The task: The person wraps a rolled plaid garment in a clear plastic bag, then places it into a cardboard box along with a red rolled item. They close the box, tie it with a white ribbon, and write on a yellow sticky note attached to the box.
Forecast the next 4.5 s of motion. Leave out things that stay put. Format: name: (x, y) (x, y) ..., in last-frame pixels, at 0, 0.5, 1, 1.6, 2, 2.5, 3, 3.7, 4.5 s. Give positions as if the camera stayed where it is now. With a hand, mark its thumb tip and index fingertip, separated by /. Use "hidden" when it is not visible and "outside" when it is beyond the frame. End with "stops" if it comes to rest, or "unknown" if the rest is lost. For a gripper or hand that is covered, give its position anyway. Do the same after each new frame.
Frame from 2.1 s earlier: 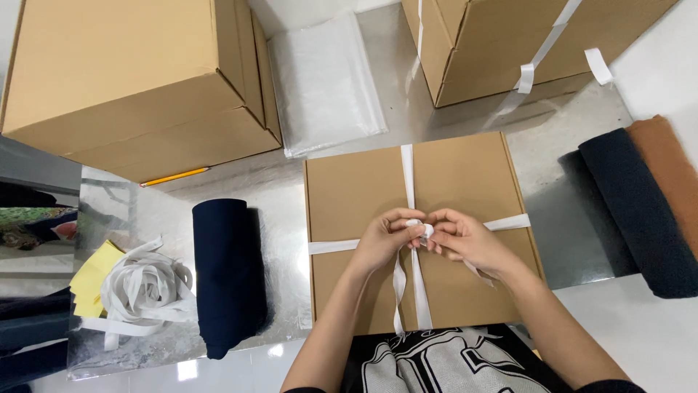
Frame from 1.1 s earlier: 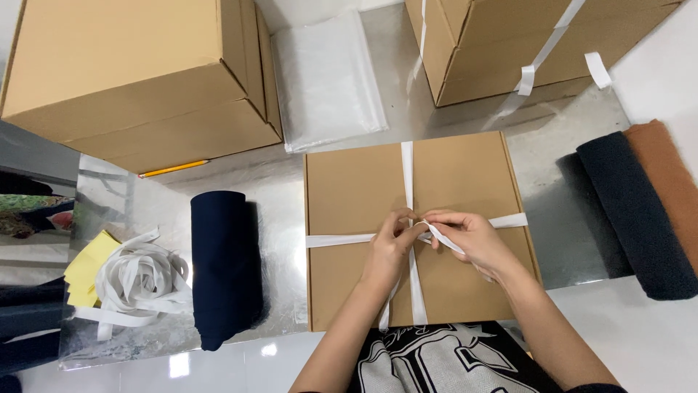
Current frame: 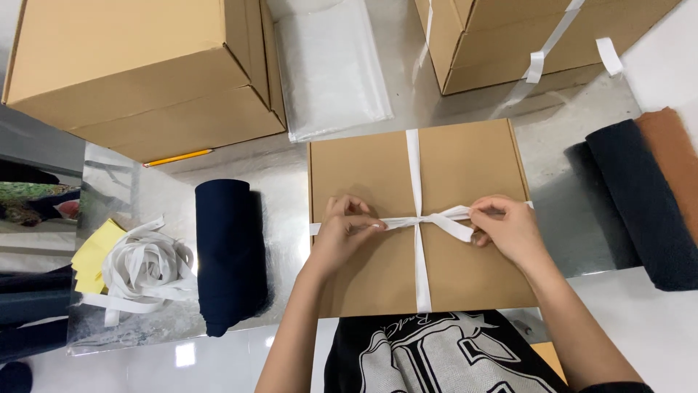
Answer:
white ribbon with bow: (423, 221) (415, 212) (419, 203) (421, 214) (421, 214) (416, 213) (411, 210) (420, 214) (388, 187)
left hand: (381, 232)/(382, 229) (458, 221)/(460, 224) (436, 208)/(437, 204) (394, 231)/(393, 232) (393, 228)/(393, 230) (386, 228)/(383, 226) (381, 230)/(380, 228) (397, 233)/(383, 241) (344, 208)/(344, 204)
right hand: (470, 217)/(469, 212) (392, 193)/(392, 196) (398, 167)/(389, 160) (433, 229)/(430, 212) (433, 224)/(430, 214) (420, 209)/(416, 205) (414, 212)/(414, 210) (429, 207)/(428, 199) (505, 191)/(516, 174)

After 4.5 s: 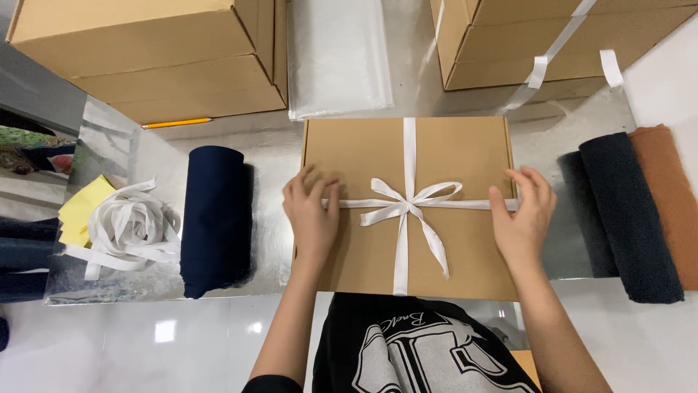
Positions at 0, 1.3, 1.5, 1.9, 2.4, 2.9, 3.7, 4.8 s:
flat cardboard box: (407, 205) (381, 175) (390, 177) stops
yellow sticky note: (85, 204) (85, 204) (85, 204) (85, 204) (85, 204) (77, 204) (50, 189) (428, 102)
yellow pencil: (177, 122) (177, 122) (177, 122) (177, 122) (177, 122) (160, 123) (154, 136) (477, 80)
left hand: (335, 187)/(335, 183) (354, 192)/(347, 197) (368, 204)/(359, 210) (326, 208)/(314, 213) (156, 234)/(153, 233) (69, 223)/(56, 224) (37, 204)/(24, 203) (384, 125)/(374, 112)
right hand: (494, 187)/(506, 171) (449, 151)/(455, 142) (447, 152)/(454, 142) (413, 146)/(417, 133) (212, 152)/(208, 138) (186, 138)/(185, 117) (172, 142)/(175, 140) (449, 81)/(451, 79)

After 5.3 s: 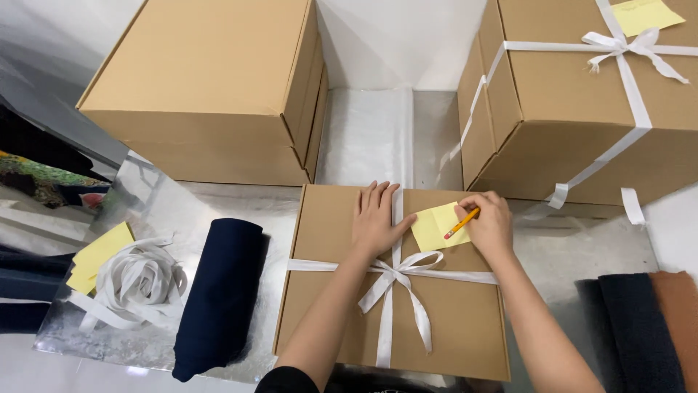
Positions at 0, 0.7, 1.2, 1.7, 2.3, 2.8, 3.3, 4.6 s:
yellow pencil: (465, 221) (461, 199) (454, 196) (458, 195) (459, 195) (462, 194) (467, 196) (474, 202)
right hand: (458, 209)/(462, 206) (438, 179)/(421, 188) (426, 195)/(430, 211) (429, 194)/(431, 210) (431, 196)/(433, 209) (434, 195)/(436, 210) (436, 192)/(436, 209) (440, 198)/(443, 214)

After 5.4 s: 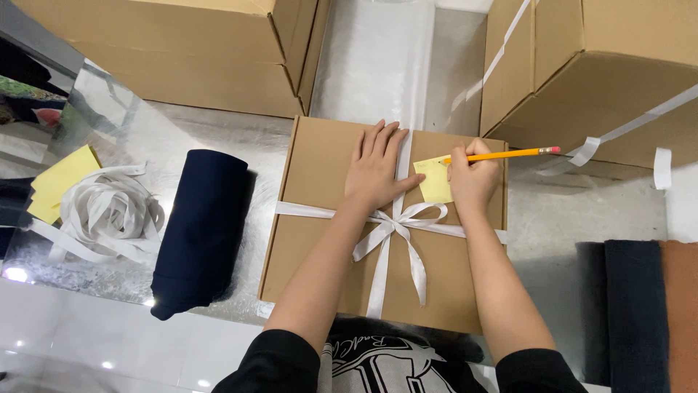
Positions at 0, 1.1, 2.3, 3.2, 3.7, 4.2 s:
yellow pencil: (499, 155) (504, 155) (509, 157) (513, 152) (516, 151) (519, 151)
right hand: (459, 149)/(459, 165) (466, 144)/(461, 164) (472, 147)/(467, 163) (476, 138)/(473, 159) (476, 138)/(473, 157) (481, 139)/(476, 157)

